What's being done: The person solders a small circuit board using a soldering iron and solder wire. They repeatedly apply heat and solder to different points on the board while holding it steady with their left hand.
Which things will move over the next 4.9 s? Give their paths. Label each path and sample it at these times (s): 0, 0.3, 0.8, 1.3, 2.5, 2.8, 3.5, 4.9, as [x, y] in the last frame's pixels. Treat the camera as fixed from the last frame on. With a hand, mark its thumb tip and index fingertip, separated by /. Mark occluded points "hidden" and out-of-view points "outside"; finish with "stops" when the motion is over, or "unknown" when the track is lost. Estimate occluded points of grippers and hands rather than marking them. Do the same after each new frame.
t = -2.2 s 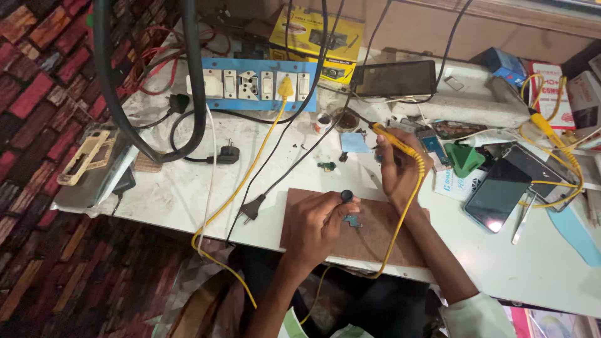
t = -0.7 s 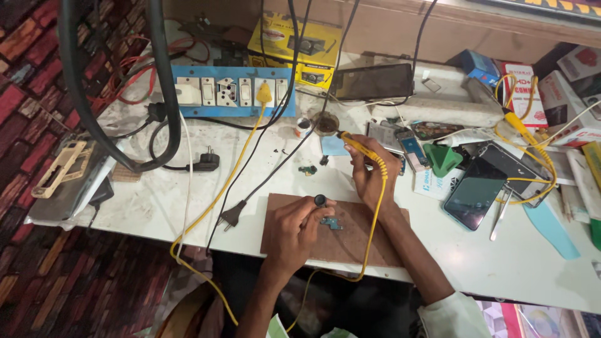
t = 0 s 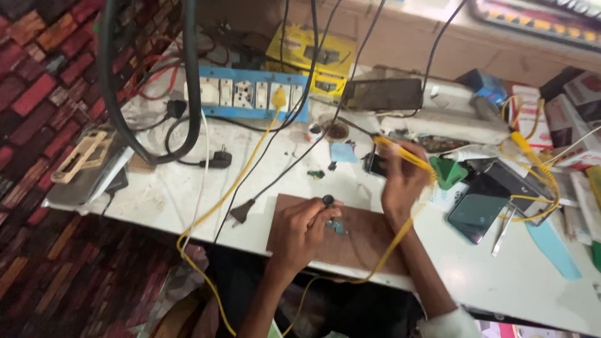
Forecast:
yellow soldering iron: [385, 144] [455, 218] [424, 219] [421, 229] [414, 225] [416, 225] [414, 224] [377, 205]
right hand: [394, 147]/[396, 143] [481, 217]/[462, 216] [450, 206]/[437, 215] [450, 218]/[434, 229] [439, 215]/[426, 224] [439, 215]/[425, 225] [438, 214]/[426, 224] [387, 180]/[381, 200]

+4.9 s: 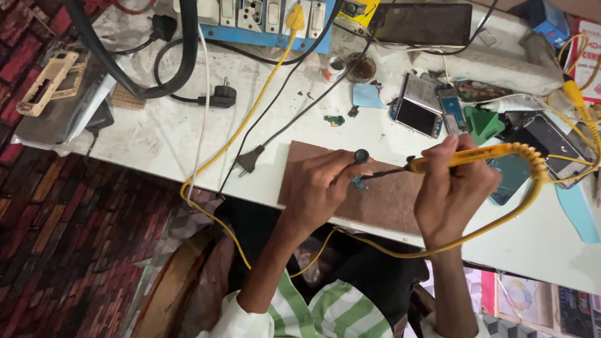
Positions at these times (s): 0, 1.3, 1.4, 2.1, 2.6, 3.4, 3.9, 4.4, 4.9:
yellow soldering iron: [424, 164] [447, 189] [446, 188] [444, 189] [443, 176] [411, 167] [420, 158] [409, 171] [422, 167]
right hand: [446, 134]/[429, 158] [489, 185]/[459, 190] [488, 184]/[457, 190] [490, 181]/[461, 188] [486, 158]/[453, 174] [402, 152]/[416, 162] [425, 131]/[429, 155] [385, 167]/[397, 164] [404, 159]/[419, 173]

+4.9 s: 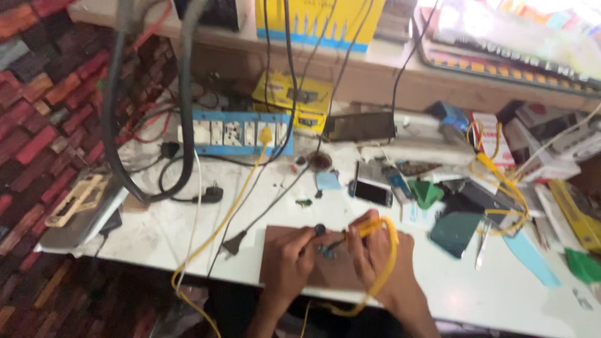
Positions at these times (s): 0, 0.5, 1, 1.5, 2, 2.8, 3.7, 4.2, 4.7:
yellow soldering iron: [362, 231] [357, 226] [358, 229] [356, 227] [356, 216] [418, 229] [356, 170] stops
black precision screwdriver: [319, 234] [319, 232] [314, 231] [313, 231] [311, 232] [309, 231] [313, 241] [299, 240] [294, 237]
left hand: [312, 238]/[321, 232] [320, 236]/[321, 237] [316, 232]/[319, 229] [314, 232]/[318, 231] [312, 233]/[315, 232] [313, 234]/[317, 228] [309, 245]/[320, 237] [290, 240]/[303, 238] [289, 236]/[301, 226]
right hand: [346, 226]/[361, 237] [340, 224]/[358, 230] [342, 225]/[356, 223] [341, 216]/[361, 229] [343, 209]/[358, 217] [433, 232]/[431, 233] [354, 176]/[356, 169] [354, 176]/[356, 170] [351, 177]/[351, 169]

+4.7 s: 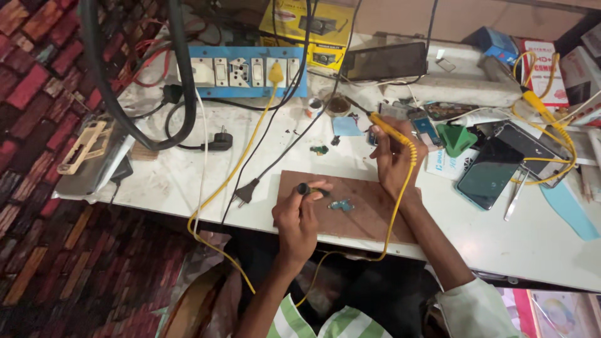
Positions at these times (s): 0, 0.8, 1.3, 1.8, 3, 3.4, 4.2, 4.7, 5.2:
yellow soldering iron: [379, 123] [371, 124] [374, 123] [375, 124] [375, 124] [388, 122] [378, 124] [371, 126] [361, 132]
black precision screwdriver: [312, 191] [333, 209] [311, 211] [317, 215] [319, 212] [310, 194] [289, 193] [306, 189] [293, 183]
left hand: [307, 190]/[320, 180] [321, 213]/[337, 196] [335, 236]/[333, 203] [324, 237]/[330, 227] [337, 205]/[332, 171] [293, 163]/[287, 149] [286, 194]/[278, 195] [308, 193]/[311, 172] [294, 182]/[296, 167]
right hand: [377, 127]/[378, 118] [381, 132]/[373, 118] [383, 131]/[375, 117] [382, 133]/[376, 117] [380, 132]/[377, 117] [384, 130]/[389, 115] [376, 130]/[383, 123] [370, 133]/[376, 125] [358, 138]/[361, 127]

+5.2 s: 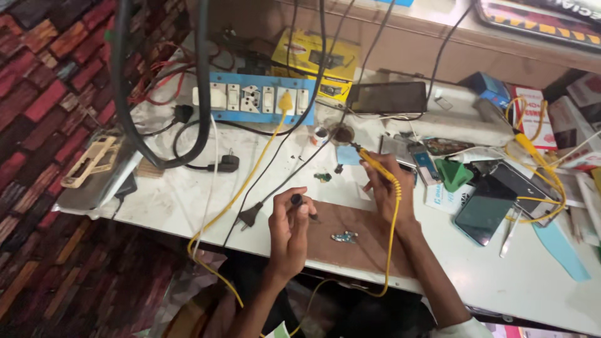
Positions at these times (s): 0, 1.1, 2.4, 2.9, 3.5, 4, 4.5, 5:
yellow soldering iron: [368, 159] [366, 156] [452, 194] [445, 222] [433, 233] [450, 244] [435, 248] [427, 243]
black precision screwdriver: [303, 207] [329, 211] [325, 212] [326, 207] [328, 215] [334, 218] stops
left hand: [305, 206]/[306, 191] [332, 210]/[339, 197] [329, 209]/[336, 196] [328, 203]/[332, 192] [334, 211]/[339, 201] [336, 219]/[344, 202] [335, 217]/[343, 194] [334, 215]/[340, 190]
right hand: [366, 165]/[368, 154] [365, 162]/[369, 155] [478, 197]/[464, 200] [472, 237]/[447, 218] [468, 250]/[438, 232] [478, 237]/[460, 239] [453, 237]/[451, 240] [445, 229]/[443, 235]

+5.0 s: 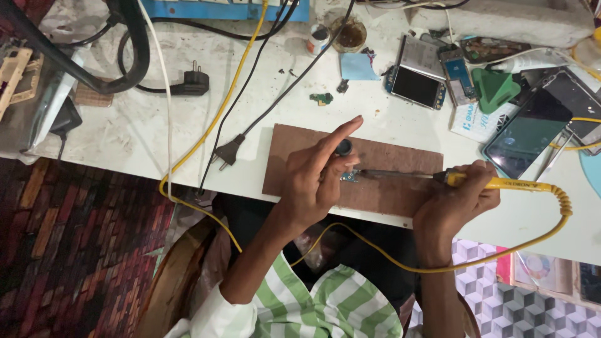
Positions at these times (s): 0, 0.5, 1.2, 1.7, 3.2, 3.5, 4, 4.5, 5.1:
yellow soldering iron: [454, 179] [453, 177] [453, 167] [463, 177] [450, 171] [440, 173] [443, 183] [447, 186] [443, 188]
right hand: [484, 165]/[478, 171] [487, 163]/[473, 171] [481, 151]/[468, 163] [490, 161]/[479, 167] [475, 155]/[453, 172] [464, 149]/[445, 169] [466, 164]/[446, 179] [473, 173]/[449, 190] [467, 169]/[447, 187]

